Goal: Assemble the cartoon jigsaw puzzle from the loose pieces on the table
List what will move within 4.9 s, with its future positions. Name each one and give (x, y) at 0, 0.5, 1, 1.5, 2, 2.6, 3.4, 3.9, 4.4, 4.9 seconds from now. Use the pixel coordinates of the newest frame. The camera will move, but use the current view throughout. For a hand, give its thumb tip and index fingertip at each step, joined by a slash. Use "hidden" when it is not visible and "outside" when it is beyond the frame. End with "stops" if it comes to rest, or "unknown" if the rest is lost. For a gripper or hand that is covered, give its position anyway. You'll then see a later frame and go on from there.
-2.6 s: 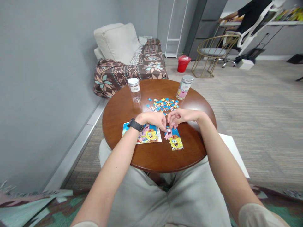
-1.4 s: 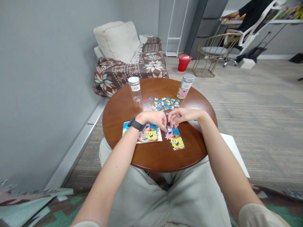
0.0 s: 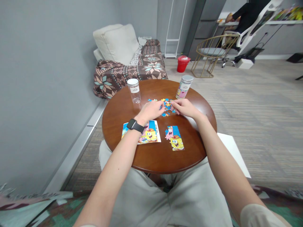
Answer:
left hand: (163, 108)/(162, 109) (154, 108)/(155, 109) (153, 109)/(155, 109) (156, 110)/(157, 110) (156, 110)/(156, 111) (156, 111)/(156, 110) stops
right hand: (169, 103)/(173, 111) (170, 111)/(167, 108) (172, 110)/(168, 109) (172, 111)/(168, 109) (172, 111)/(169, 110) (173, 111)/(170, 109) (173, 107)/(171, 108) (180, 105)/(176, 105) (181, 106)/(177, 104) (183, 106)/(177, 104)

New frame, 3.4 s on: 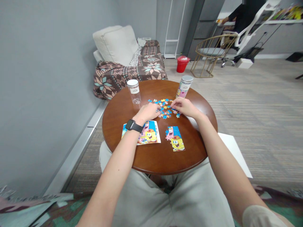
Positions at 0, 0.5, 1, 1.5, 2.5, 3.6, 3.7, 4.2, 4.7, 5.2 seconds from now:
left hand: (158, 112)/(160, 111) (157, 111)/(159, 110) (156, 111)/(158, 111) (157, 111)/(158, 110) (152, 108)/(152, 109) (156, 107)/(155, 110) (156, 107)/(153, 111) (155, 115)/(153, 113) (152, 111)/(151, 113) (153, 111)/(152, 113)
right hand: (173, 108)/(171, 108) (181, 105)/(177, 105) (181, 106)/(177, 104) (183, 106)/(177, 104) (180, 109)/(177, 106) (180, 108)/(176, 106) (181, 108)/(176, 106) (171, 110)/(169, 109) (168, 118)/(168, 115) (169, 118)/(170, 115)

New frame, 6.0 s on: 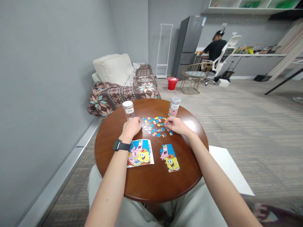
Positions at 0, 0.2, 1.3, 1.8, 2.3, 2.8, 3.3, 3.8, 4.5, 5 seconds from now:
pale pink puzzle piece: hidden hidden hidden hidden (161, 126) (160, 129) (160, 129) (158, 133) (153, 140) (153, 140)
left hand: (139, 123)/(140, 124) (139, 123)/(141, 125) (139, 123)/(140, 125) (139, 124)/(140, 126) (151, 123)/(150, 125) (161, 131)/(159, 134) (161, 130)/(159, 132) (159, 132)/(157, 134) (152, 136)/(150, 138) (153, 136)/(150, 137)
right hand: (166, 126)/(165, 127) (173, 121)/(170, 121) (165, 124)/(161, 122) (166, 124)/(163, 121) (161, 127)/(162, 126) (159, 132)/(161, 128) (161, 131)/(161, 128) (175, 116)/(173, 118) (175, 123)/(172, 124) (173, 131)/(172, 125)

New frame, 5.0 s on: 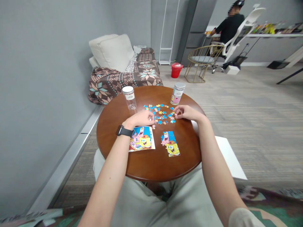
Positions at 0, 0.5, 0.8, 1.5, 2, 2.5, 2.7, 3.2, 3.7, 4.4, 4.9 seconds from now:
pink puzzle piece: (174, 113) (172, 109) (164, 142) (164, 147) (165, 148) (165, 149) (165, 149) (165, 149) (166, 153) stops
left hand: (154, 123)/(151, 125) (154, 119)/(151, 124) (157, 148)/(159, 151) (164, 162)/(167, 154) (163, 161)/(165, 155) (162, 160)/(165, 152) (162, 160)/(165, 152) (162, 160)/(165, 152) (163, 161)/(166, 158) (163, 161)/(164, 154) (162, 159)/(164, 158)
right hand: (175, 119)/(174, 113) (170, 113)/(172, 114) (164, 142)/(164, 143) (165, 145)/(164, 147) (171, 142)/(165, 145) (173, 141)/(167, 145) (173, 140)/(167, 145) (173, 140)/(167, 145) (170, 141)/(165, 147) (170, 138)/(168, 145) (170, 138)/(168, 146)

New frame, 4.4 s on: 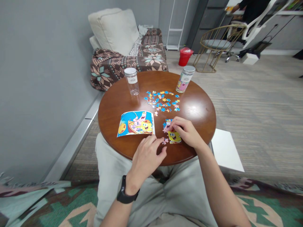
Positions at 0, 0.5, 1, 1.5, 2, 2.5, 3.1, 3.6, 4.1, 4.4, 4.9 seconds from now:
left hand: (163, 147)/(164, 141) (162, 145)/(164, 145) (163, 145)/(165, 144) (162, 145)/(163, 145) (161, 144)/(162, 145) (160, 142)/(160, 143) (159, 141)/(162, 138) (159, 141)/(162, 139) (159, 140)/(161, 139) stops
right hand: (172, 125)/(170, 132) (172, 125)/(169, 133) (172, 125)/(169, 133) (172, 126)/(169, 133) (172, 126)/(169, 133) (172, 126)/(169, 133) (172, 126)/(169, 133) (172, 126)/(169, 133) (172, 125)/(169, 133) (170, 129)/(167, 135) (165, 138)/(165, 140)

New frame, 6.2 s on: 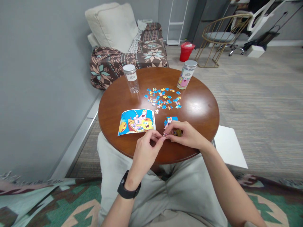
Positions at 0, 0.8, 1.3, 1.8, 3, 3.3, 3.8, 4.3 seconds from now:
pink puzzle piece: (165, 136) (166, 133) (163, 130) stops
left hand: (163, 138)/(161, 139) (165, 134)/(164, 137) (162, 131)/(162, 132) (163, 129)/(163, 132) (162, 139)/(166, 130) (161, 138)/(164, 130) stops
right hand: (166, 137)/(165, 137) (166, 130)/(167, 133) (169, 124)/(168, 127) (168, 126)/(167, 128) (168, 125)/(167, 128) (168, 125)/(168, 128) (170, 123)/(169, 127) (172, 120)/(172, 123)

